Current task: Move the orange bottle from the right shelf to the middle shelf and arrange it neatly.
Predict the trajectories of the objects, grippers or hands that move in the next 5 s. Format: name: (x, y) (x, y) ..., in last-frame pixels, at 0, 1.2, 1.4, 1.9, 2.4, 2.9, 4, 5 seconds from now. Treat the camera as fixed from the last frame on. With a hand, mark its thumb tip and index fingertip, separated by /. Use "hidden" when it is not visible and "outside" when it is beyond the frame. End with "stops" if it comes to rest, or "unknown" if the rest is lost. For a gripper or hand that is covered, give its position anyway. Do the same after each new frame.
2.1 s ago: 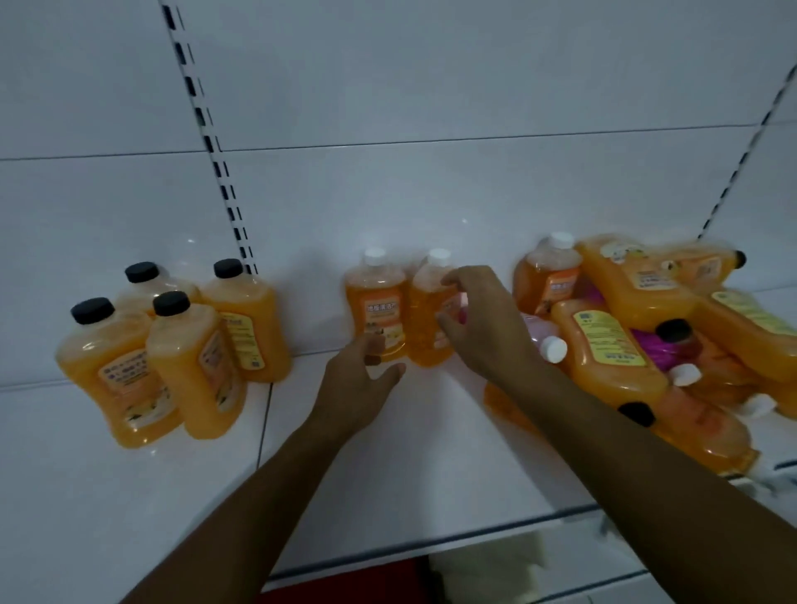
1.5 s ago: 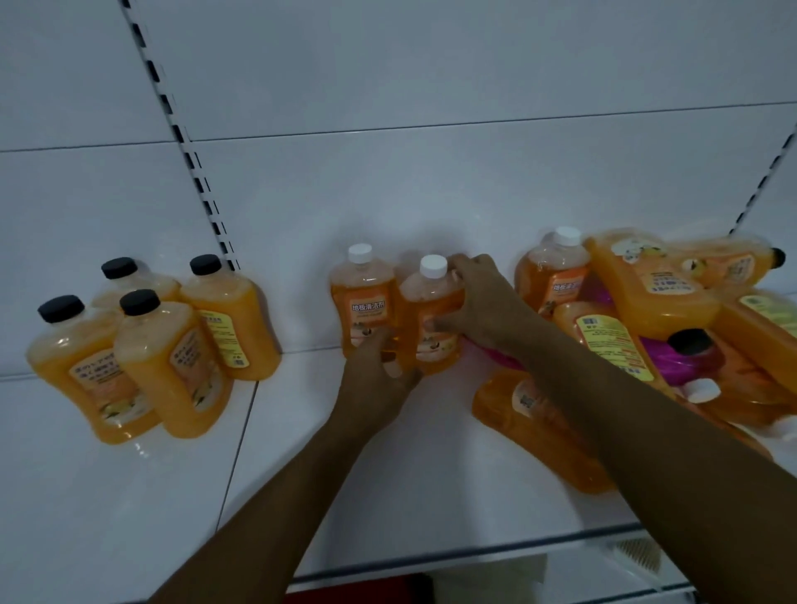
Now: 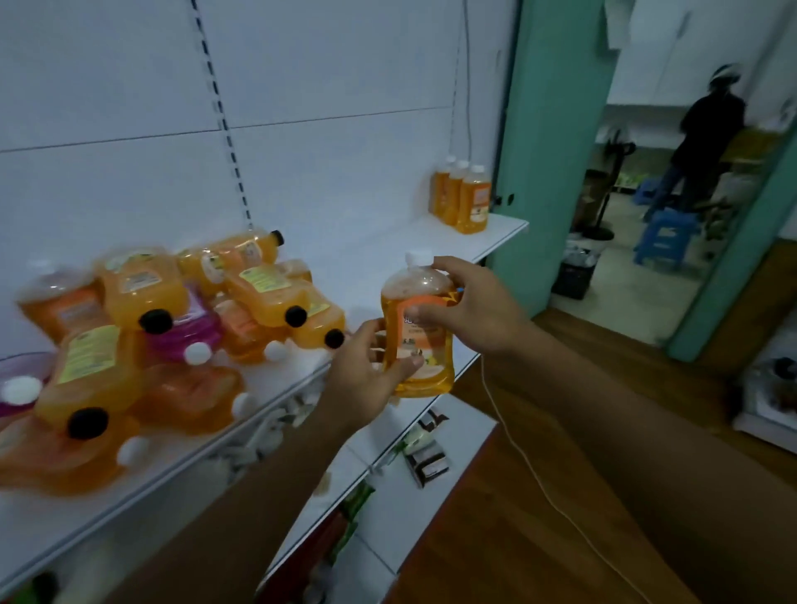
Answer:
orange bottle with white cap: (418, 330) (490, 209) (487, 207) (476, 209) stops
orange bottle with black cap: (268, 294) (268, 294) (268, 294) (268, 294) (268, 294) (267, 282) outside hidden
left hand: (422, 354)/(402, 326) (490, 222)/(475, 213) (488, 222)/(475, 217) (466, 234)/(442, 226) (353, 253)/(332, 244) (302, 282)/(242, 276) outside unknown
right hand: (407, 308)/(416, 270) (488, 202)/(491, 179) (485, 203)/(490, 181) (475, 192)/(484, 154) (366, 244)/(352, 219) (295, 293)/(274, 272) outside outside

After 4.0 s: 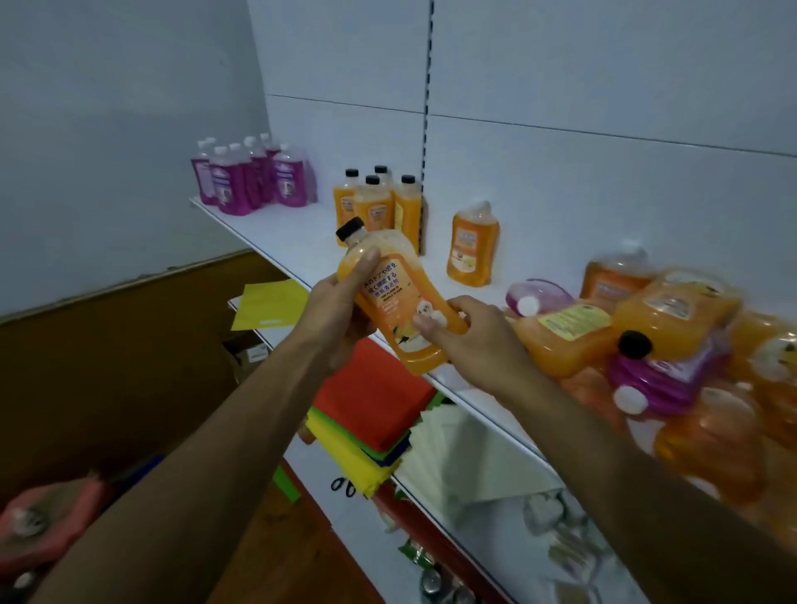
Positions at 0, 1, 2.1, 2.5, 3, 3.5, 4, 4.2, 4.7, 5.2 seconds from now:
orange bottle with black cap: (396, 299) (326, 219) (328, 213) stops
orange bottle with black cap: (673, 314) (673, 314) (673, 314) (673, 314) (673, 314) (683, 299) (566, 252) (444, 249) (330, 231) (339, 226)
left hand: (382, 255)/(392, 271) (327, 208)/(326, 196) (388, 268)/(394, 254) (479, 324)/(490, 302) (640, 282)/(648, 273) (667, 284)/(685, 271) (544, 271)/(555, 215) (435, 276)/(438, 240) (330, 258)/(325, 242) (340, 256)/(337, 245)
right hand: (414, 311)/(430, 318) (323, 251)/(342, 238) (404, 300)/(435, 282) (478, 353)/(506, 333) (615, 361)/(682, 305) (644, 339)/(687, 291) (563, 254)/(602, 233) (458, 233)/(470, 225) (323, 225)/(345, 201) (338, 217)/(354, 195)

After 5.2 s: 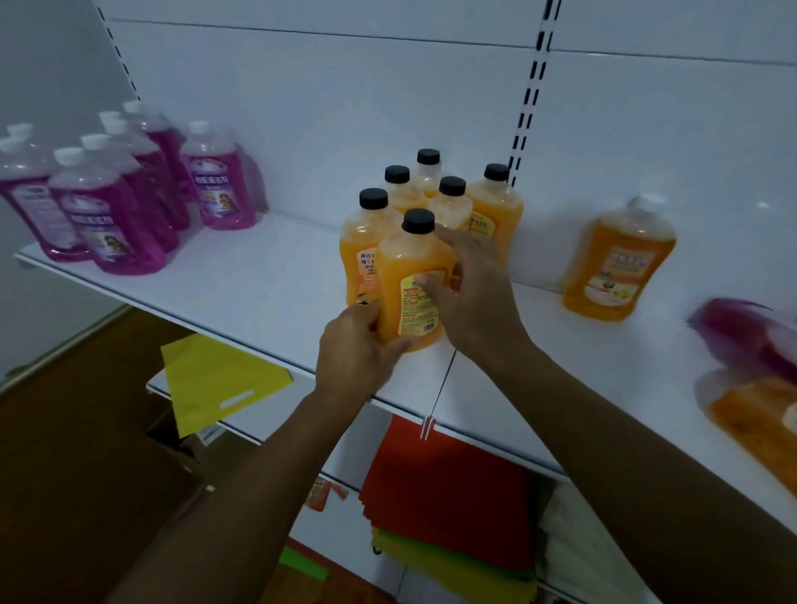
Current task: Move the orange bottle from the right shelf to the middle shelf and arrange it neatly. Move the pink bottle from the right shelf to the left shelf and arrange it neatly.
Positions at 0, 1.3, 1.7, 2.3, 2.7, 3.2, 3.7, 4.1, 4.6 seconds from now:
pink bottle with white cap: (747, 336) (747, 336) (771, 346) (687, 320) (408, 360) (183, 255) (206, 201) (211, 192) (211, 193)
left hand: (417, 330)/(391, 304) (703, 353)/(739, 286) (736, 346)/(756, 310) (697, 377)/(654, 317) (406, 417)/(378, 354) (197, 291)/(177, 254) (216, 227)/(200, 199) (216, 217)/(200, 193) (226, 259)/(208, 228)
right hand: (422, 272)/(437, 223) outside outside (703, 363)/(750, 265) (401, 380)/(410, 285) (147, 253)/(160, 186) (190, 193)/(202, 151) (196, 182)/(212, 148) (193, 188)/(234, 138)

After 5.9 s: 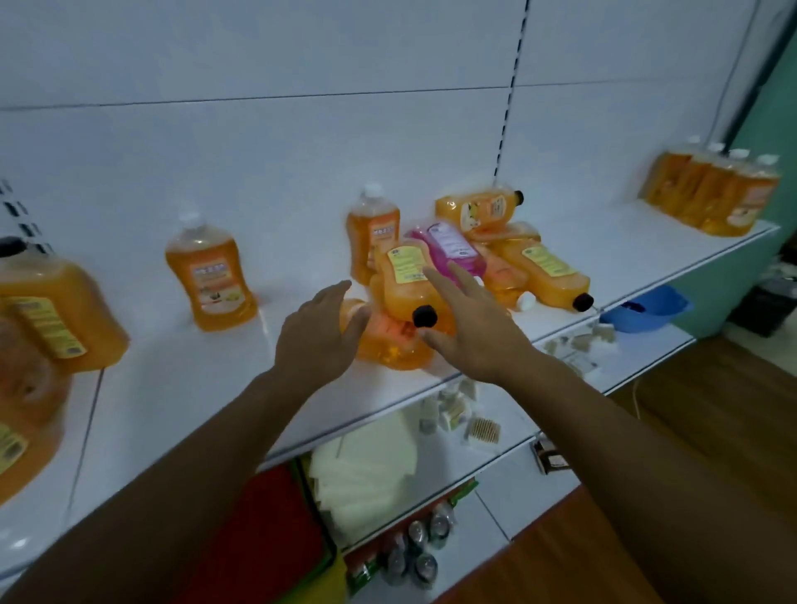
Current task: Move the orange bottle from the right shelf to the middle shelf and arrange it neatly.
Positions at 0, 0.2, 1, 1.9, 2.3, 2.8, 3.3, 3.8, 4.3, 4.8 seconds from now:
orange bottle with black cap: (408, 280) (408, 278) (276, 299) (91, 342) (54, 338) (65, 342) stops
orange bottle with white cap: (389, 340) (389, 340) (389, 340) (389, 340) (389, 340) (389, 340) (388, 334) (369, 345) (314, 362) (351, 291)
left hand: (368, 304)/(347, 280) (389, 254)/(378, 242) (241, 348)/(226, 303) (97, 384)/(82, 367) (114, 389)/(82, 359) (189, 381)/(132, 347) (364, 314)/(342, 295) (350, 358)/(333, 314) (321, 389)/(267, 340) (373, 305)/(337, 295)
right hand: (416, 329)/(428, 262) (399, 332)/(405, 259) (295, 284)/(289, 248) (91, 333)/(73, 280) (22, 351)/(23, 274) (150, 339)/(150, 266) (408, 360)/(388, 285) (411, 362)/(380, 300) (352, 380)/(329, 316) (381, 281)/(383, 237)

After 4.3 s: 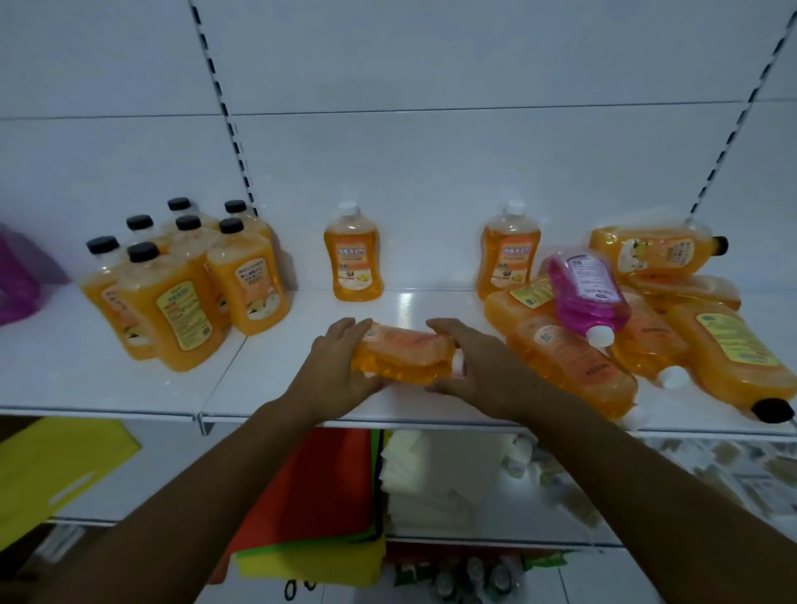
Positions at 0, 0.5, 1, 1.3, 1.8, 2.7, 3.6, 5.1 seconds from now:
orange bottle with white cap: (405, 354) (458, 300) outside outside outside outside stops
orange bottle with black cap: (655, 252) (655, 252) (655, 252) (655, 252) (655, 252) (655, 252) (646, 253) (300, 305)
left hand: (397, 379)/(372, 321) (454, 318)/(435, 299) outside/(771, 295) outside outside outside (674, 277)/(643, 247) (311, 337)/(271, 321)
right hand: (423, 382)/(425, 317) (473, 298)/(493, 255) outside outside outside outside (723, 283)/(727, 250) (316, 295)/(314, 232)

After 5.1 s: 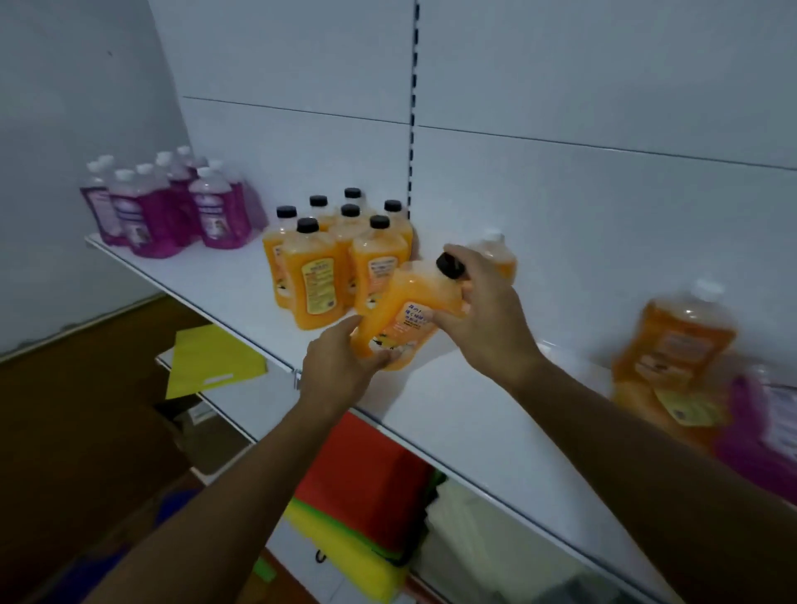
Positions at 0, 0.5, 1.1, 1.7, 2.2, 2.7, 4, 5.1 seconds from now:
orange bottle with black cap: (407, 314) (346, 291) (346, 286) (346, 286) (346, 286) hidden hidden hidden
orange bottle with white cap: (494, 255) (494, 255) (494, 255) (479, 275) (503, 306) outside hidden hidden
left hand: (403, 348)/(378, 318) (347, 325)/(335, 317) (447, 340)/(436, 313) (490, 318)/(475, 294) (511, 355)/(496, 319) outside unknown
right hand: (421, 311)/(442, 250) (342, 274)/(342, 224) (420, 274)/(454, 224) (485, 276)/(504, 243) (507, 308)/(533, 270) outside unknown

